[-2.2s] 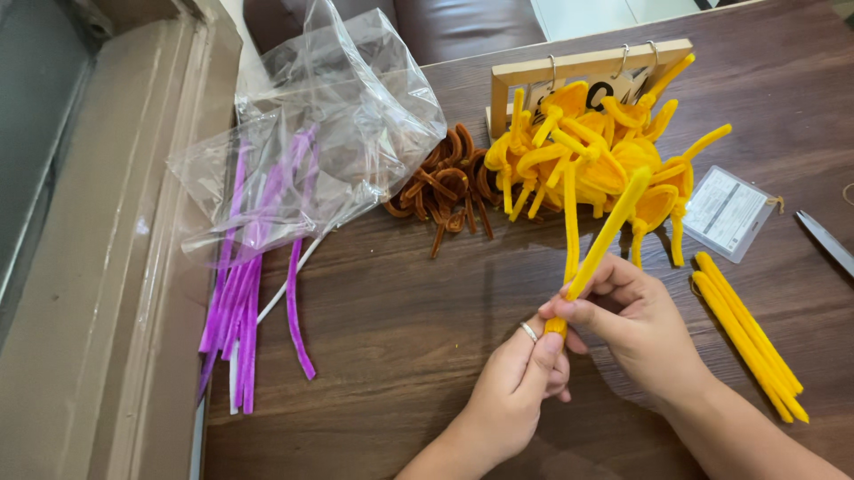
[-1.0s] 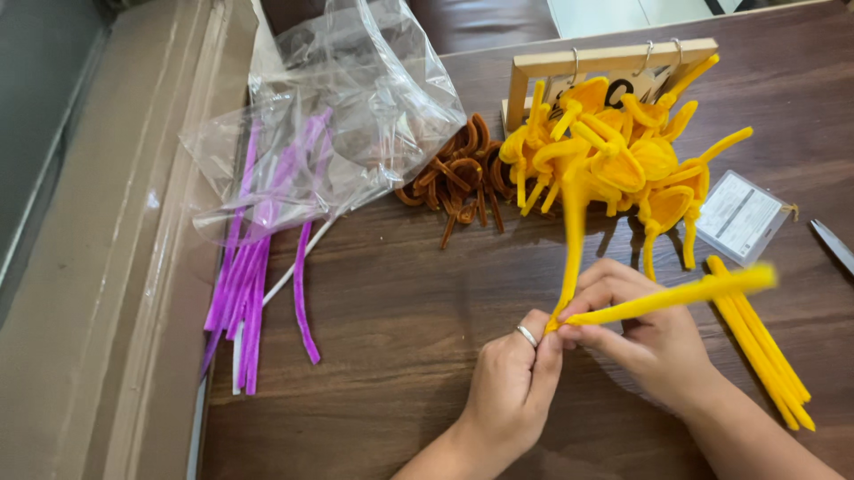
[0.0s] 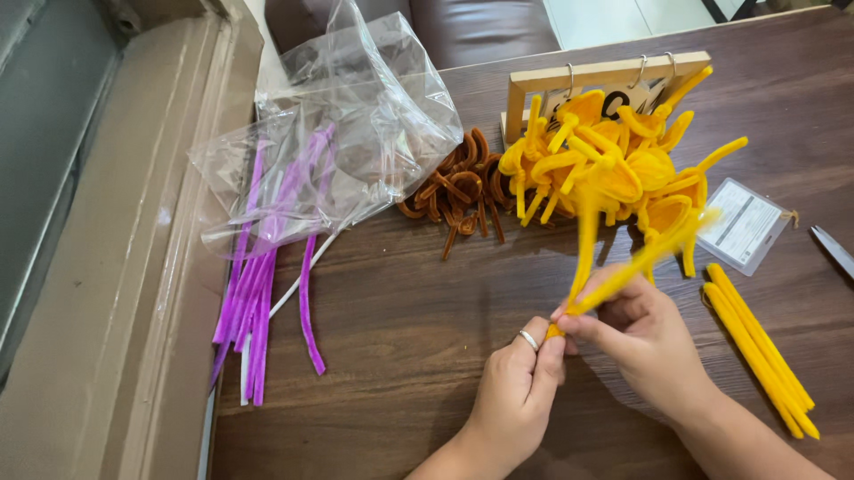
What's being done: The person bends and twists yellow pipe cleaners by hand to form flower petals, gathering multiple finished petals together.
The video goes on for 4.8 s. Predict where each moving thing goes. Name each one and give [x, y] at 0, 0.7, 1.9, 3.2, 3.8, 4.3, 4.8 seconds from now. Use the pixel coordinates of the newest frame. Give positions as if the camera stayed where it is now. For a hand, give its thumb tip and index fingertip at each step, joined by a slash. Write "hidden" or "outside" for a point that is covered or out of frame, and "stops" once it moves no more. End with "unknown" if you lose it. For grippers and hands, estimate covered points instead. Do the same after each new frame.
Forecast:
yellow pipe cleaner petal bundle: [559, 324] [558, 329] [553, 353] [563, 330] [555, 314] [551, 315] [557, 323]
left hand: [555, 342]/[571, 349] [555, 342]/[565, 372] [549, 349]/[538, 385] [551, 334]/[547, 338] [538, 330]/[534, 343] [548, 332]/[540, 342] [543, 334]/[540, 324]
right hand: [565, 327]/[581, 307] [565, 331]/[574, 291] [562, 357]/[554, 340] [566, 335]/[580, 346] [550, 343]/[534, 325] [564, 323]/[569, 330] [569, 324]/[568, 324]

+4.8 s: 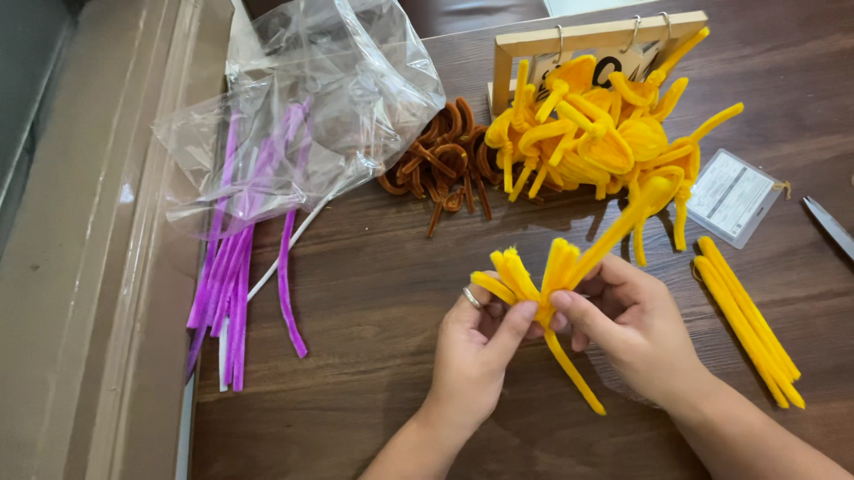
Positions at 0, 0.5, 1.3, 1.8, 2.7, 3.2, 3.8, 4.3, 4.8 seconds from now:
yellow pipe cleaner petal bundle: [543, 296] [542, 290] [532, 281] [533, 280] [589, 244] [583, 251] [539, 294] [543, 301] [540, 294]
left hand: [529, 307]/[526, 298] [543, 312]/[545, 301] [531, 302]/[529, 294] [529, 307]/[506, 302] [552, 329]/[557, 298] [512, 293]/[521, 279] [510, 287]/[508, 299] [527, 300]/[514, 321] [529, 300]/[521, 300]
right hand: [555, 297]/[555, 297] [552, 299]/[549, 295] [544, 307]/[542, 302] [540, 308]/[533, 302] [580, 264]/[571, 264] [567, 269]/[561, 275] [530, 326]/[513, 293] [530, 340]/[520, 332] [538, 304]/[556, 311]

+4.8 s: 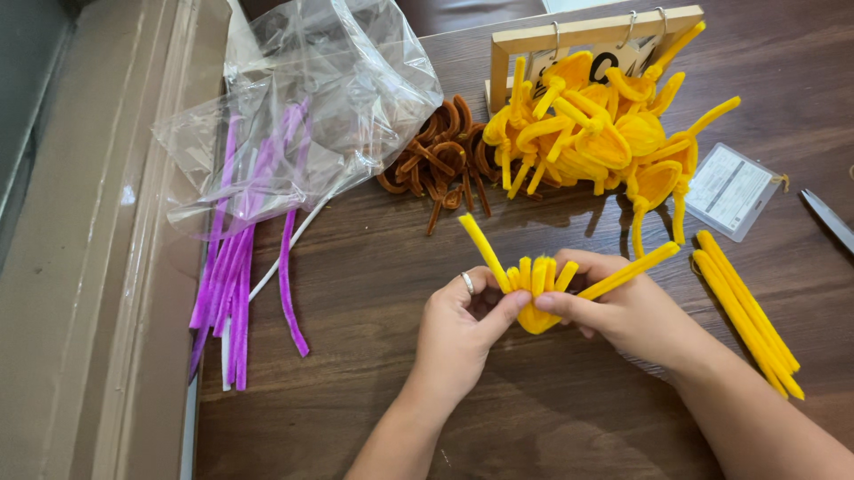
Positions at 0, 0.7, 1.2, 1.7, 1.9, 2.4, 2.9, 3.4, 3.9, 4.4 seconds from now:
left hand: [527, 296]/[519, 296] [527, 297]/[522, 291] [521, 291]/[514, 285] [536, 307]/[527, 302] [530, 297]/[524, 292] [528, 300]/[519, 294] [526, 295]/[520, 290] [521, 295]/[514, 296] [541, 312]/[533, 295] [544, 314]/[538, 294]
right hand: [536, 300]/[554, 307] [534, 304]/[550, 306] [550, 290]/[550, 287] [555, 289]/[563, 282] [545, 296]/[547, 295] [545, 297]/[550, 295] [541, 303]/[540, 302] [540, 305]/[556, 302] [553, 288]/[559, 280] [552, 297]/[561, 305]

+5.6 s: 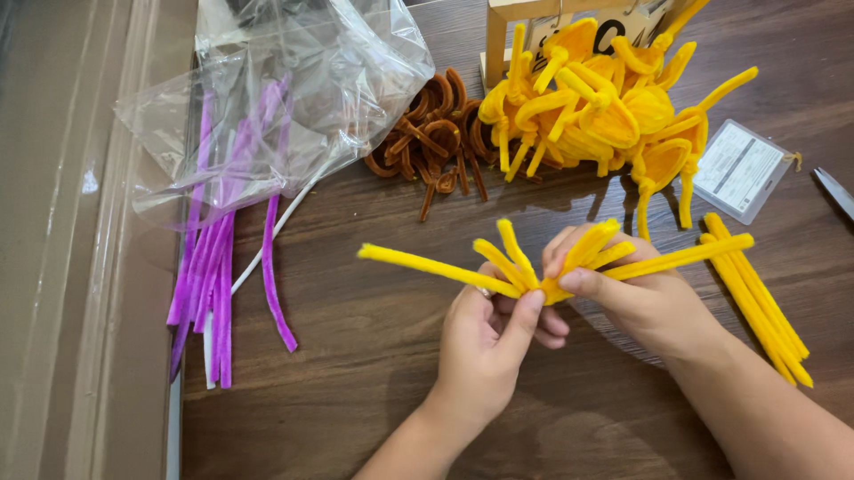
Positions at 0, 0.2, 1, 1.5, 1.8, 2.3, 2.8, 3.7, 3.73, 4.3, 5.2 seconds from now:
yellow pipe cleaner petal bundle: [550, 280] [553, 276] [534, 260] [532, 262] [532, 266] [525, 261] [532, 266] [537, 278] [537, 278] [542, 289] [530, 321]
left hand: [539, 294]/[541, 290] [540, 288]/[537, 291] [523, 278]/[529, 277] [532, 283]/[532, 294] [529, 280]/[531, 283] [521, 273]/[530, 269] [527, 279]/[531, 283] [544, 297]/[525, 314] [543, 297]/[530, 310] [546, 310]/[527, 324] [547, 333]/[542, 333]
right hand: [564, 278]/[557, 276] [555, 287]/[552, 278] [547, 274]/[546, 267] [542, 278]/[549, 283] [535, 288]/[529, 282] [545, 273]/[555, 266] [551, 270]/[557, 263] [554, 274]/[548, 256] [554, 274]/[548, 256] [554, 275]/[542, 273] [534, 319]/[518, 303]

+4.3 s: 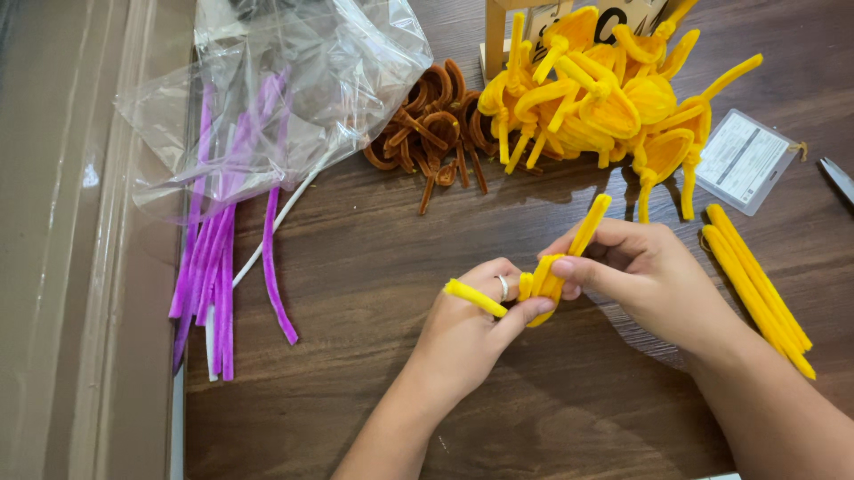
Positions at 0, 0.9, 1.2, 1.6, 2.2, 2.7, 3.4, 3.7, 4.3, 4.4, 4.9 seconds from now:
yellow pipe cleaner petal bundle: [543, 283] [531, 315] [530, 320] [542, 297] [538, 309] [552, 285] [539, 281] stops
left hand: [547, 304]/[529, 318] [548, 326]/[544, 327] [547, 334]/[543, 336] [517, 291]/[519, 307] [538, 316]/[521, 333] [544, 322]/[548, 339] [538, 299]/[541, 311] [541, 297]/[549, 310] [546, 297]/[539, 318] [549, 300]/[526, 318] [546, 302]/[527, 321]
right hand: [555, 268]/[543, 266] [535, 313]/[519, 297] [532, 315]/[533, 315] [570, 272]/[569, 270] [534, 300]/[523, 292] [562, 277]/[557, 273] [541, 287]/[536, 285] [545, 280]/[542, 280] [551, 281]/[554, 272] stops

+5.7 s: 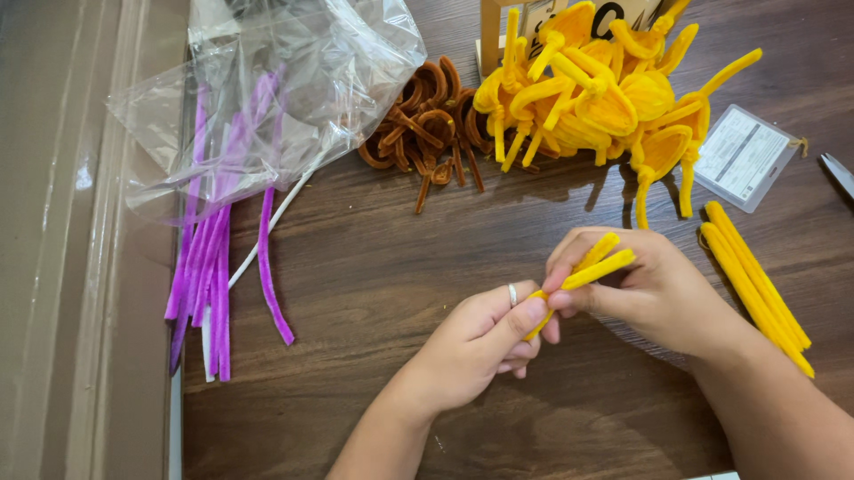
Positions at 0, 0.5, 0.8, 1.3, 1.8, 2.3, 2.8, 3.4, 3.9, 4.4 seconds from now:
yellow pipe cleaner petal bundle: [552, 301] [560, 308] [565, 329] [532, 282] [528, 278] [528, 275] [523, 294] [515, 300] [531, 275] [532, 293]
left hand: [541, 305]/[551, 340] [543, 318]/[544, 355] [554, 335]/[551, 374] [520, 286]/[534, 325] [519, 282]/[529, 314] [525, 297]/[512, 307] [520, 284]/[545, 308] [527, 298]/[527, 306] [524, 289]/[532, 280] [544, 302]/[531, 296]
right hand: [553, 304]/[553, 293] [591, 278]/[553, 278] [592, 308]/[570, 328] [554, 283]/[554, 275] [555, 277]/[532, 285] [536, 288]/[543, 282] [542, 289]/[546, 279] [539, 294]/[530, 280] [539, 281]/[538, 272] [549, 286]/[556, 288]

